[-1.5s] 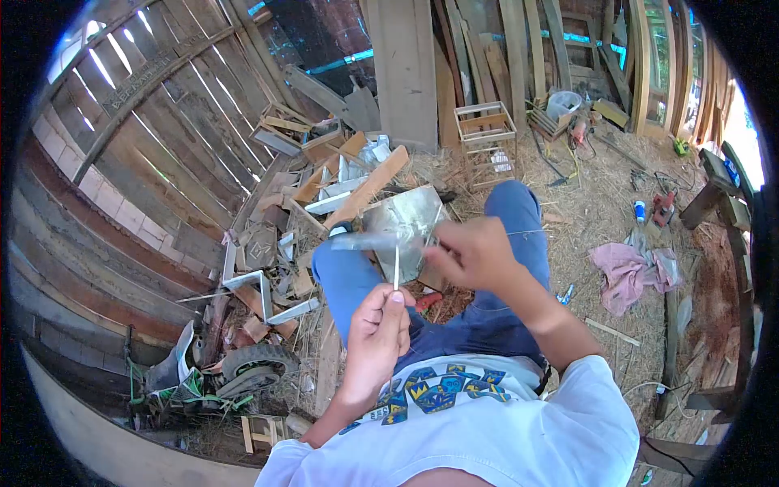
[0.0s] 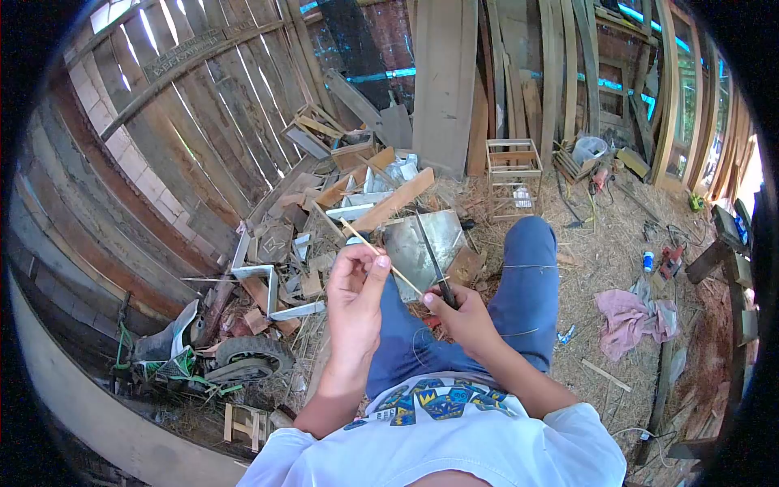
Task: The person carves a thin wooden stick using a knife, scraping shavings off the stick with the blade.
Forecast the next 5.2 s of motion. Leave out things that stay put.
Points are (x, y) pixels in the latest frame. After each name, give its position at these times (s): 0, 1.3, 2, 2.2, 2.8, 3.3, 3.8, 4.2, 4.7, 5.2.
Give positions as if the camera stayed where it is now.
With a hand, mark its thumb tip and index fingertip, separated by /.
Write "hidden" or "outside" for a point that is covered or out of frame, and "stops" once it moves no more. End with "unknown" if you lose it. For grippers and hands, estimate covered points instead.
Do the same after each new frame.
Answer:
thin wooden stick: (382, 258) (387, 266) (396, 276) (404, 282) (419, 215) (422, 210) (419, 211) (424, 217) (435, 213) (431, 216)
knife with dark handle: (436, 265) (457, 267) (456, 243) (448, 240) (443, 203) (412, 258) (405, 271) (419, 237) (440, 226) (440, 228)
left hand: (387, 259)/(377, 257) (327, 235)/(328, 235) (357, 272)/(352, 276) (374, 301)/(371, 306) (389, 271)/(396, 284) (397, 272)/(408, 286) (397, 280)/(407, 301) (402, 289)/(411, 308) (408, 291)/(419, 310) (410, 292)/(418, 305)
right hand: (424, 299)/(424, 298) (439, 294)/(441, 294) (455, 268)/(462, 265) (460, 258)/(468, 251) (469, 233)/(469, 231) (433, 267)/(443, 257) (424, 281)/(441, 271) (443, 249)/(463, 245) (457, 239)/(474, 233) (456, 241)/(475, 239)

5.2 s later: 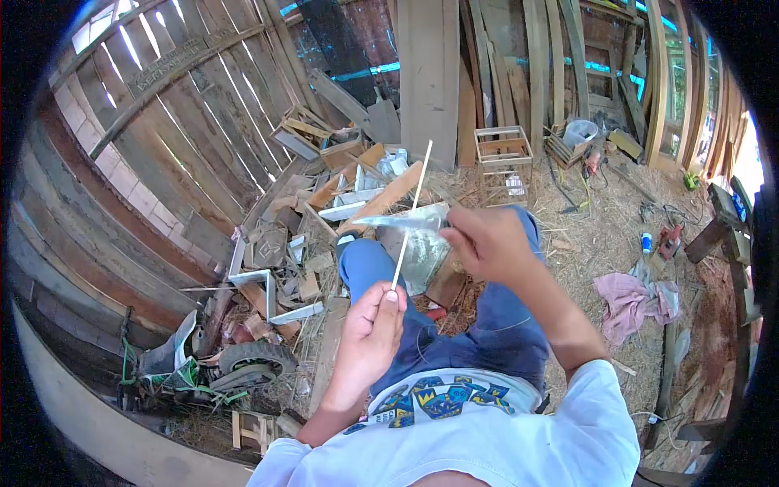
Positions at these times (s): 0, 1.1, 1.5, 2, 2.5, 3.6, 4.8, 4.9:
thin wooden stick: (413, 213) (411, 210) (409, 219) (414, 228) (409, 223) (424, 221) (425, 234) (426, 236)
knife with dark handle: (424, 224) (394, 273) (412, 235) (432, 205) (424, 225) (410, 260) (430, 228) (449, 194)
right hand: (441, 237)/(461, 233) (419, 272)/(439, 263) (436, 243)/(454, 238) (451, 218)/(468, 217) (439, 237)/(456, 232) (431, 266)/(448, 259) (455, 232)/(469, 230) (463, 211)/(478, 214)

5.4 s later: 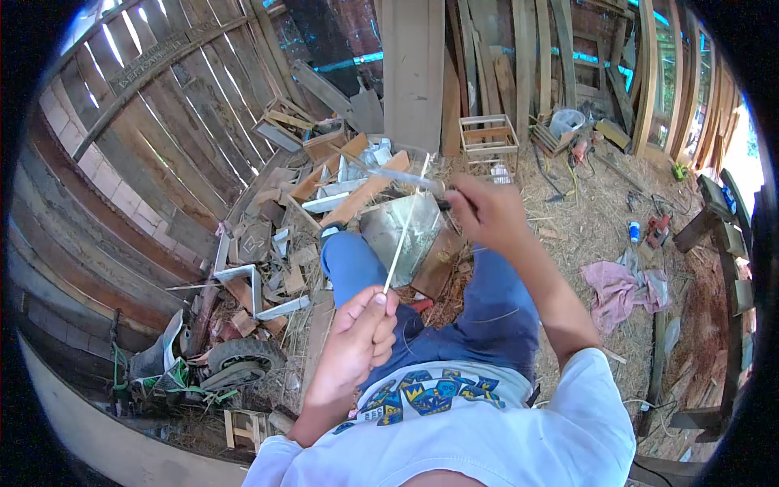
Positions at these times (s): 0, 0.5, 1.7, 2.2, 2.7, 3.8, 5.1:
thin wooden stick: (407, 226) (400, 223) (404, 210) (400, 210) (402, 220) (396, 202) (405, 230)
knife with dark handle: (428, 185) (438, 172) (399, 240) (398, 238) (410, 222) (391, 250) (432, 191)
left hand: (382, 293)/(391, 313) (377, 294)/(389, 311) (386, 286)/(398, 299) (380, 290)/(390, 300) (382, 301)/(391, 309) (382, 290)/(393, 299) (384, 309)/(394, 316)
right hand: (448, 199)/(462, 198) (455, 190)/(471, 194) (424, 248)/(442, 242) (418, 247)/(437, 240) (423, 249)/(442, 244) (408, 262)/(428, 255) (445, 205)/(463, 208)

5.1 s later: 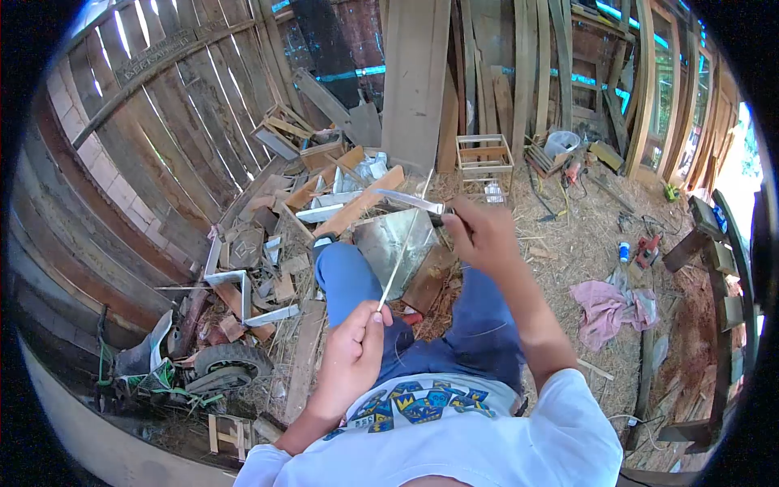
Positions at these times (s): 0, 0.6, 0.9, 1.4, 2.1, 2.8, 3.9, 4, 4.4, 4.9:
thin wooden stick: (404, 243) (394, 244) (401, 245) (425, 253) (411, 247) (418, 244) (418, 234) (419, 232) (421, 233) (413, 237)
knife with dark handle: (431, 207) (483, 172) (453, 175) (467, 175) (495, 175) (465, 199) (410, 275) (412, 275) (425, 255) (477, 197)
right hand: (443, 221)/(460, 225) (476, 183)/(483, 192) (454, 190)/(447, 208) (456, 201)/(447, 209) (474, 193)/(475, 198) (437, 226)/(432, 227) (425, 282)/(443, 279) (424, 285)/(444, 282) (433, 266)/(455, 263) (471, 208)/(474, 235)

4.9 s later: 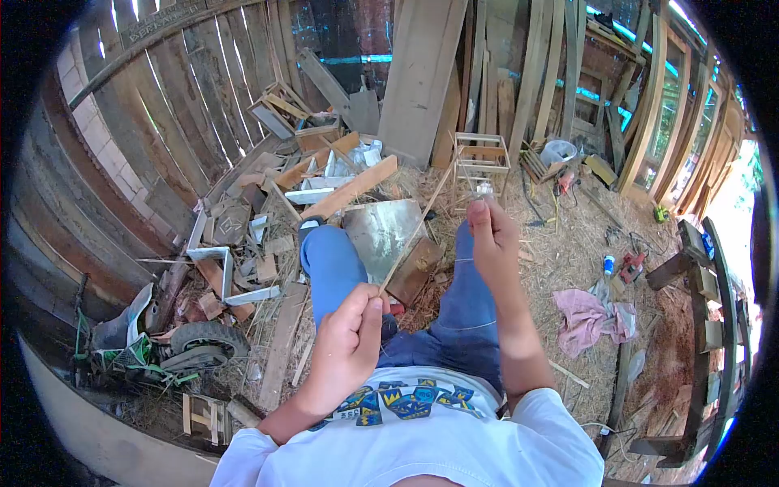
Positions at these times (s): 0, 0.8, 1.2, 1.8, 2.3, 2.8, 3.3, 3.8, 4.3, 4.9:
thin wooden stick: (419, 224) (430, 240) (431, 236) (420, 228) (419, 213) (413, 214) (414, 220) (415, 217) (411, 224) (401, 226)
knife with dark handle: (483, 192) (506, 159) (490, 172) (426, 234) (402, 265) (395, 271) (415, 224) (416, 238) (429, 211) (428, 208)
left hand: (379, 304)/(386, 309) (388, 306)/(394, 317) (402, 300)/(409, 310) (395, 296)/(396, 299) (392, 276)/(403, 288) (388, 285)/(399, 297) (389, 289)/(400, 305) (392, 282)/(402, 295) (393, 287)/(401, 301) (380, 280)/(388, 296)
right hand: (477, 203)/(475, 230) (478, 183)/(471, 186) (456, 194)/(454, 195) (441, 250)/(451, 250) (422, 274)/(445, 270) (419, 273)/(439, 265) (435, 251)/(450, 249) (433, 250)/(455, 247) (445, 228)/(465, 230) (449, 219)/(464, 224)

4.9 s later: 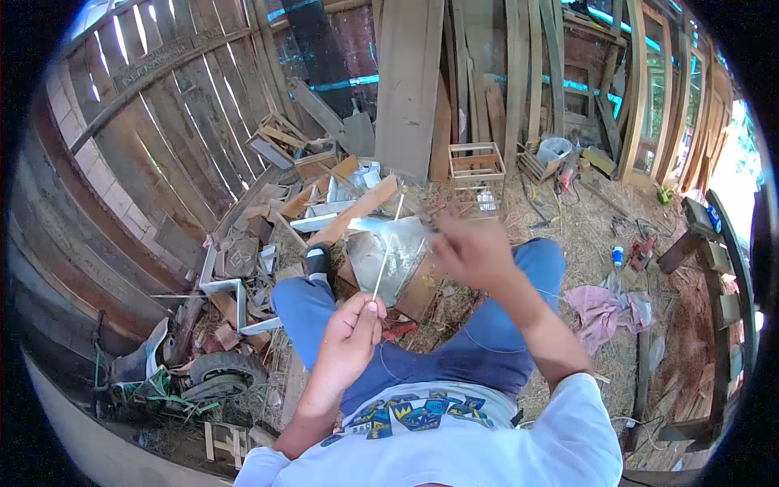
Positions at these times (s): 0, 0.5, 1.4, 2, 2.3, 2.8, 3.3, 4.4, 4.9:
thin wooden stick: (388, 248) (387, 242) (383, 263) (380, 276) (380, 280) (368, 284) (367, 291) (382, 260) (380, 262)
knife with dark handle: (414, 228) (388, 278) (404, 242) (417, 218) (391, 272) (392, 246) (404, 226) (381, 291) (380, 287)
right hand: (435, 236)/(451, 239) (409, 283)/(427, 275) (418, 253)/(439, 250) (427, 230)/(443, 235) (405, 278)/(424, 272) (404, 267)/(425, 266) (417, 237)/(432, 237) (400, 296)/(421, 288) (401, 279)/(421, 274)

